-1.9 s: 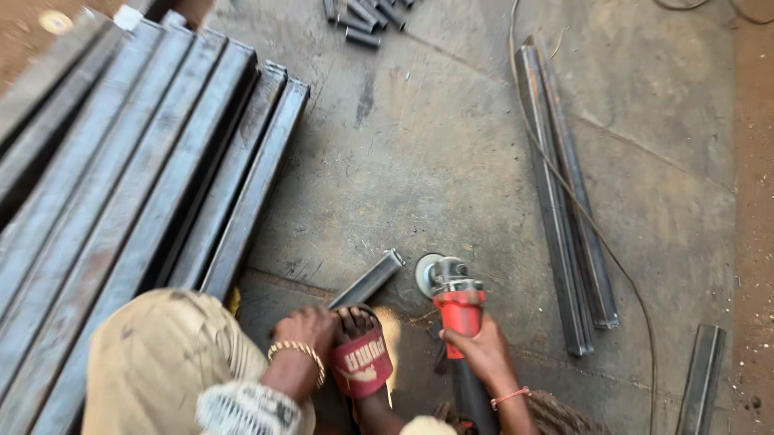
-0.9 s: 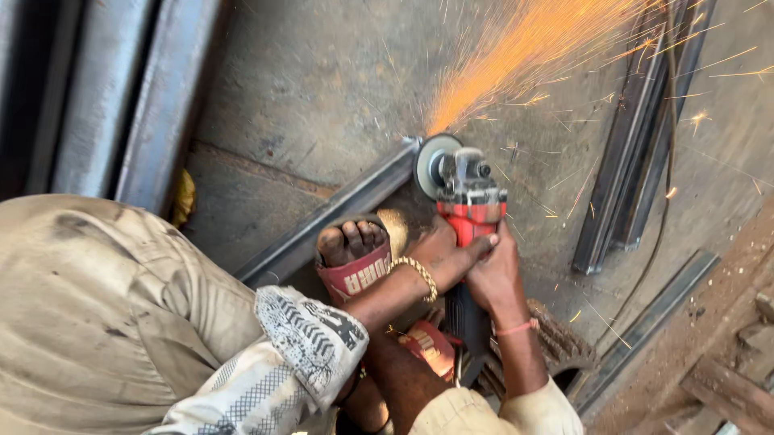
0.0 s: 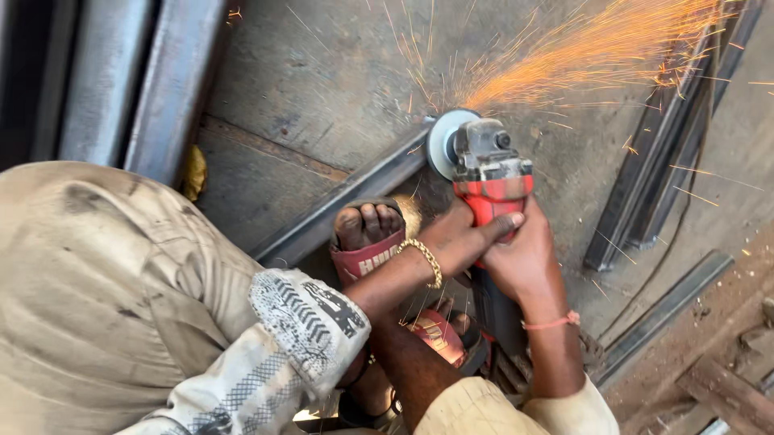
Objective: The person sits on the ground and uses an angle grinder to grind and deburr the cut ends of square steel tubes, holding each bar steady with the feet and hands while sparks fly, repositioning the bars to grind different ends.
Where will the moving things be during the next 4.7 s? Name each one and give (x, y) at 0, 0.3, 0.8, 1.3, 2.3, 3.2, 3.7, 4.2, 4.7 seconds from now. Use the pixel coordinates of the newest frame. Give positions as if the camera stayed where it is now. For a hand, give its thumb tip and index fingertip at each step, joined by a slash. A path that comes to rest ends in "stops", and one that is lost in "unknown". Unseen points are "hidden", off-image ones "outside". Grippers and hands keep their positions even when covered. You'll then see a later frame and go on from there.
red angle grinder: (495, 208) (497, 208) (514, 218) (524, 216) (534, 214) (529, 240) (498, 244) (478, 238) (481, 230)
left hand: (518, 218)/(514, 199) (523, 218)/(518, 213) (536, 231)/(535, 226) (546, 224)/(549, 212) (564, 218)/(571, 206) (548, 250)/(555, 251) (507, 263)/(481, 231) (483, 251)/(449, 237) (484, 240)/(462, 225)
right hand: (472, 223)/(495, 186) (473, 224)/(492, 187) (501, 227)/(512, 195) (509, 240)/(529, 199) (514, 239)/(525, 197) (502, 264)/(539, 221) (488, 258)/(496, 219) (467, 251)/(475, 218) (467, 240)/(477, 207)

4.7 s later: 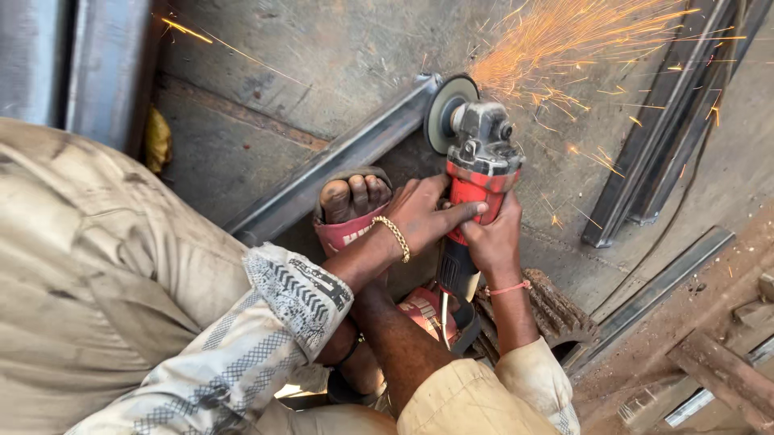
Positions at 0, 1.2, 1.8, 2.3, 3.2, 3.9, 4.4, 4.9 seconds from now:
red angle grinder: (475, 199) (481, 208) (490, 215) (495, 203) (523, 185) (535, 177) (546, 174) (554, 163)
left hand: (478, 210)/(456, 194) (479, 216)/(465, 204) (486, 225)/(485, 219) (487, 208)/(484, 210) (515, 185)/(525, 192) (528, 176)/(543, 185) (539, 174)/(551, 173) (548, 168)/(558, 178)
right hand: (461, 209)/(472, 175) (462, 217)/(477, 182) (468, 227)/(488, 192) (467, 211)/(487, 179) (502, 206)/(527, 163) (522, 208)/(553, 162) (529, 203)/(551, 148) (533, 197)/(558, 137)

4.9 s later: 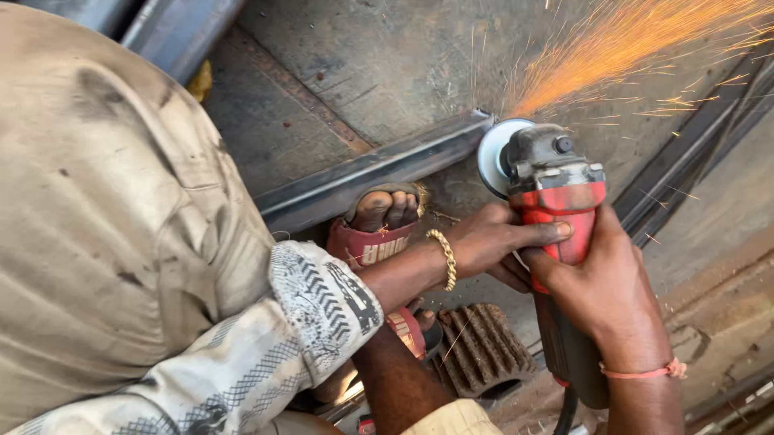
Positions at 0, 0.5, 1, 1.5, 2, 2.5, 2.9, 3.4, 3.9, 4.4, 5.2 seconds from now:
red angle grinder: (561, 227) (560, 231) (560, 236) (555, 236) (537, 258) (526, 263) (511, 262) (515, 258) (525, 254) (530, 254) (535, 260)
left hand: (561, 233)/(554, 239) (563, 232)/(562, 239) (563, 234)/(557, 243) (553, 241)/(552, 245) (535, 268)/(531, 265) (521, 273)/(508, 261) (514, 272)/(506, 262) (517, 268)/(501, 261) (527, 263)/(515, 266) (540, 264)/(516, 259) (535, 278)/(514, 270)
right hand: (537, 254)/(570, 205) (532, 255)/(571, 212) (533, 256)/(573, 218) (523, 251)/(571, 221) (506, 275)/(545, 241) (493, 269)/(530, 238) (481, 267)/(519, 237) (490, 264)/(520, 232) (508, 270)/(531, 228) (515, 272)/(529, 232) (515, 277)/(536, 237)

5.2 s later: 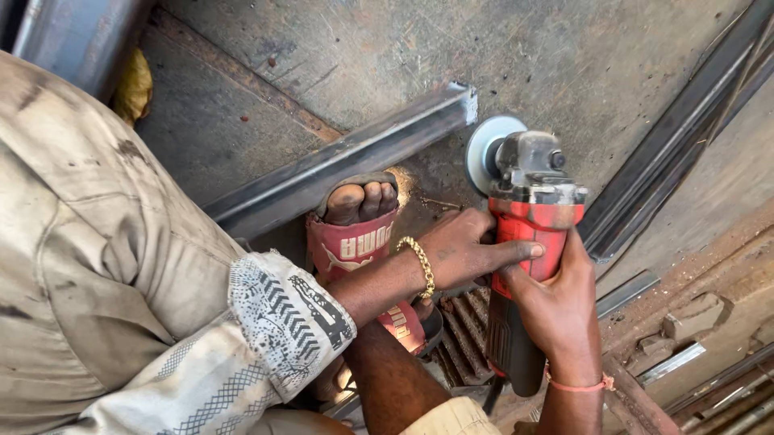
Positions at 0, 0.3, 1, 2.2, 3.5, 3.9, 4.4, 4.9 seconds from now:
red angle grinder: (532, 238) (530, 221) (531, 212) (558, 207) (547, 211) (515, 224) (471, 210) (467, 191)
square steel tube: (302, 181) (302, 181) (302, 181) (302, 181) (302, 181) (302, 181) (272, 140) (252, 72)
left hand: (533, 257)/(512, 250) (533, 232)/(504, 235) (534, 223)/(531, 219) (554, 212)/(559, 217) (533, 214)/(540, 215) (509, 229)/(494, 240) (231, 174)/(223, 128) (199, 137)/(194, 35)
right hand: (512, 257)/(532, 213) (512, 242)/(531, 195) (512, 232)/(526, 181) (528, 231)/(570, 184) (508, 231)/(566, 197) (485, 235)/(523, 211) (445, 223)/(470, 196) (446, 198)/(460, 176)

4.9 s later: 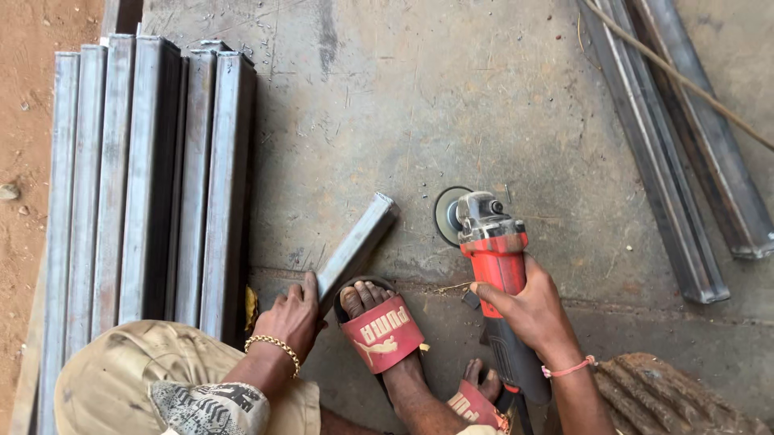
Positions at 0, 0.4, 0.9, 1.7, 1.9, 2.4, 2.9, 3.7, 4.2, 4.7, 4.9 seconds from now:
red angle grinder: (498, 271) (476, 278) (452, 290) (444, 279) (453, 280) (457, 288) (454, 282) (491, 269) (505, 245) (527, 226) (512, 225)
square steel tube: (329, 275) (336, 282) (346, 288) (345, 287) (346, 290) (342, 289) (344, 291) (337, 292) stops
left hand: (322, 326)/(303, 274) (322, 323)/(314, 278) (343, 322)/(335, 274) (345, 329)/(335, 269) (347, 327)/(338, 270) (342, 330)/(340, 274) (346, 330)/(339, 269) (376, 305)/(364, 281) (520, 241)/(532, 259) (545, 212)/(571, 214) (532, 209)/(553, 214)
right hand: (474, 285)/(491, 262) (455, 294)/(470, 269) (433, 304)/(446, 271) (423, 293)/(446, 258) (433, 294)/(456, 261) (442, 300)/(446, 269) (441, 294)/(439, 267) (472, 291)/(488, 262) (487, 262)/(489, 231) (506, 246)/(509, 211) (485, 243)/(486, 208)

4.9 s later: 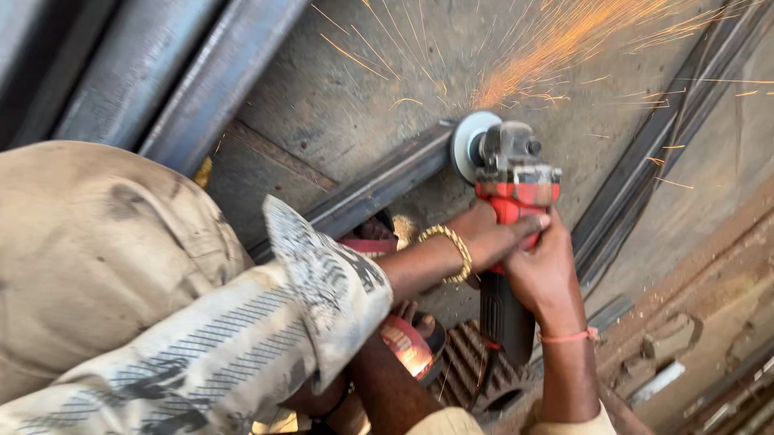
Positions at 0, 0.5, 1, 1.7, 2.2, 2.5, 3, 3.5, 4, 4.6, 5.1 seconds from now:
red angle grinder: (514, 217) (508, 221) (501, 247) (514, 244) (518, 246) (505, 242) (482, 241) (475, 243) (498, 228) (570, 217) (482, 225)
square steel tube: (339, 210) (339, 210) (339, 210) (339, 210) (339, 210) (339, 210) (339, 210) (339, 210) (302, 148) (325, 180) (354, 221)
left hand: (543, 219)/(530, 218) (536, 227)/(522, 219) (527, 254)/(508, 264) (530, 249)/(520, 255) (536, 262)/(525, 263) (521, 261)/(512, 252) (499, 263)/(474, 232) (486, 265)/(468, 252) (256, 132)/(265, 94) unknown
right hand: (496, 226)/(510, 193) (488, 234)/(507, 197) (490, 265)/(504, 234) (500, 263)/(512, 221) (507, 266)/(518, 222) (490, 262)/(502, 223) (469, 257)/(473, 224) (460, 252)/(467, 225) (479, 219)/(486, 210) (536, 189)/(541, 174) (456, 228)/(466, 211)

